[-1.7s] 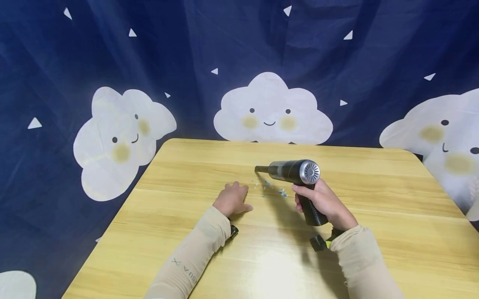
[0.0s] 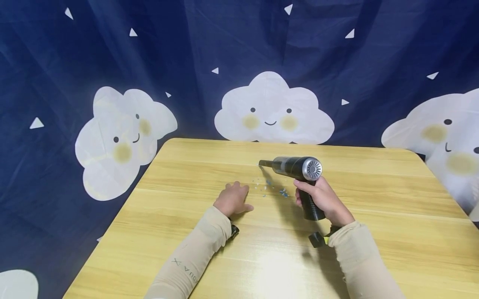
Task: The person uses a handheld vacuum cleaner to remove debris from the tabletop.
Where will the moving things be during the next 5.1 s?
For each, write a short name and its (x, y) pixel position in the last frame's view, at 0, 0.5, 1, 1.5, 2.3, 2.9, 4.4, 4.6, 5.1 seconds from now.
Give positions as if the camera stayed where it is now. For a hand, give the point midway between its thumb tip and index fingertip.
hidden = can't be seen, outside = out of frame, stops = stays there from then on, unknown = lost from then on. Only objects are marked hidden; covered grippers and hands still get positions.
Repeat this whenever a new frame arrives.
right hand: (293, 183) (292, 182) (292, 181) (296, 180) (299, 180) (299, 180) (310, 180) (305, 180) (303, 180)

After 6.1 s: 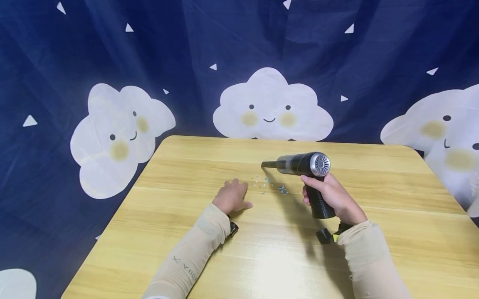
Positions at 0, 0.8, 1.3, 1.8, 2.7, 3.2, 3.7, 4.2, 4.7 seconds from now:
right hand: (300, 178) (306, 177) (317, 179) (323, 177) (320, 177) (326, 178) (327, 181) (325, 181) (332, 180)

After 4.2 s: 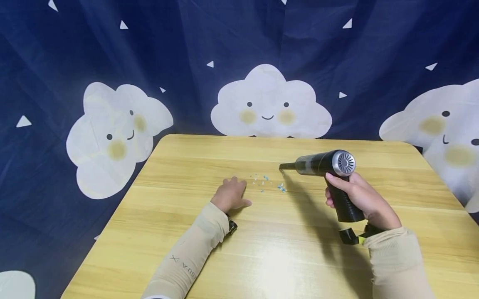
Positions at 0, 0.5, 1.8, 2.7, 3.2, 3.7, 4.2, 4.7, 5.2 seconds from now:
right hand: (324, 178) (331, 178) (329, 180) (339, 177) (340, 181) (339, 180) (335, 181) (333, 181) (340, 175)

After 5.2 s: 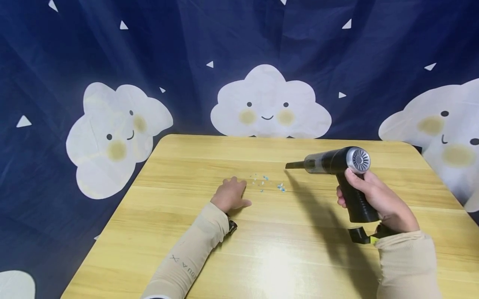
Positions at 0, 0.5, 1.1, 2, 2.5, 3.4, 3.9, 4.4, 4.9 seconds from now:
right hand: (339, 174) (346, 169) (342, 168) (341, 171) (345, 174) (343, 175) (349, 169) (352, 168) (348, 169)

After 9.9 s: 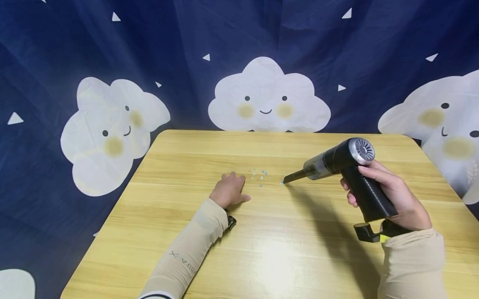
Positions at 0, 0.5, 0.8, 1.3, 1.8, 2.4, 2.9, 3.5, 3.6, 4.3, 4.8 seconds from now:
right hand: (354, 166) (355, 167) (354, 167) (349, 167) (340, 166) (333, 166) (328, 167) (321, 169) (321, 169) (317, 168) (314, 167)

